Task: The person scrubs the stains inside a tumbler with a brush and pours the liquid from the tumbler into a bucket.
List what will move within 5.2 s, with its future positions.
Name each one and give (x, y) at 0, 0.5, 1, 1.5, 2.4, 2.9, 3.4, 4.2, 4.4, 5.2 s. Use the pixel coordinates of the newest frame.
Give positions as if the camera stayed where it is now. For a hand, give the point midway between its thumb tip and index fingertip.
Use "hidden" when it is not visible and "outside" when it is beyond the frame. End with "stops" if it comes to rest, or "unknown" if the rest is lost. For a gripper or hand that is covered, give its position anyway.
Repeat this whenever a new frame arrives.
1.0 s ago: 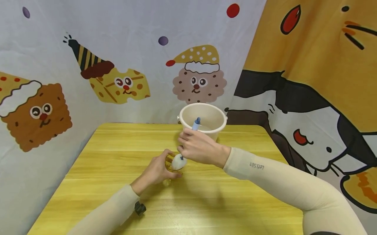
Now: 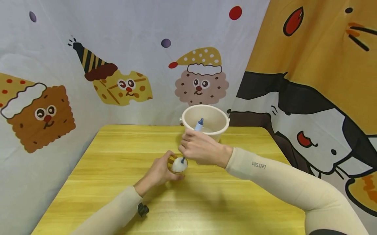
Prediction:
right hand: (189, 149) (191, 151) (187, 151) (185, 149) (184, 149) (184, 150) (183, 150) (184, 155) (186, 156) (188, 156)

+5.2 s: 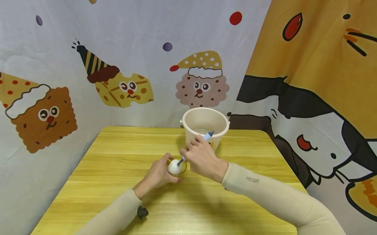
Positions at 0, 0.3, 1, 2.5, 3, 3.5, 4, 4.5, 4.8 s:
sponge brush with blue handle: (193, 150) (193, 151) (188, 150) (183, 147) (184, 146) (185, 146) (187, 145) stops
right hand: (188, 157) (188, 156) (184, 156) (182, 153) (183, 154) (183, 154) (186, 154) (184, 157) (184, 158)

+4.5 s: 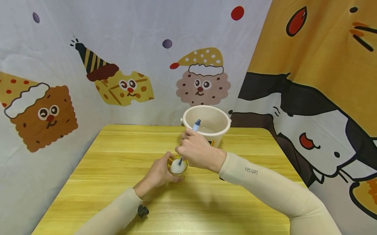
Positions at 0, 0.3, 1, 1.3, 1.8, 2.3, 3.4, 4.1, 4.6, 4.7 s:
sponge brush with blue handle: (188, 145) (189, 145) (192, 147) (192, 147) (193, 146) (195, 147) (202, 150) (206, 153) (206, 158) (207, 161)
right hand: (185, 157) (184, 157) (186, 155) (188, 153) (191, 152) (194, 153) (198, 155) (202, 157) (204, 161) (205, 163)

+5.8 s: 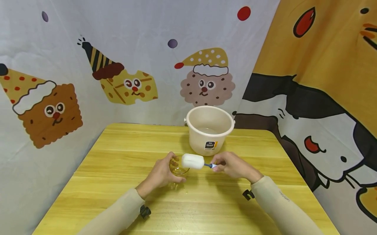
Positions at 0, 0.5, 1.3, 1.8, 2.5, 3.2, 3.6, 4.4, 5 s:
sponge brush with blue handle: (214, 166) (220, 164) (223, 170) stops
right hand: (213, 170) (220, 168) (222, 173) (222, 174) (222, 173) (221, 165) (221, 155) (227, 132) (223, 122)

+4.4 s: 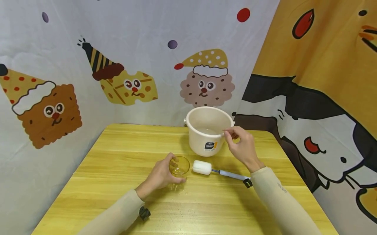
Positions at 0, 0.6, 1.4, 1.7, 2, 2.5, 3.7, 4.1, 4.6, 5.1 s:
yellow transparent tumbler: (179, 169) (179, 169) (179, 169) (179, 169) (179, 169) (179, 170) (179, 168) (179, 162) (179, 153) (180, 144)
left hand: (182, 172) (182, 172) (182, 172) (182, 172) (183, 172) (183, 172) (183, 172) (183, 165) (183, 156) (184, 146)
right hand: (226, 133) (223, 122) (219, 117) (220, 116) stops

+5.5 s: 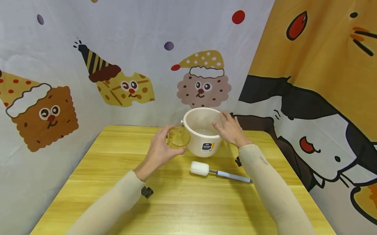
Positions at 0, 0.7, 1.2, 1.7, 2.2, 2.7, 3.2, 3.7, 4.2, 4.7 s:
yellow transparent tumbler: (178, 137) (182, 121) (187, 115) (188, 109) (190, 103) (194, 102) (197, 103) (199, 103) stops
left hand: (182, 139) (185, 121) (189, 115) (189, 109) (193, 105) (197, 102) (198, 103) (200, 101) stops

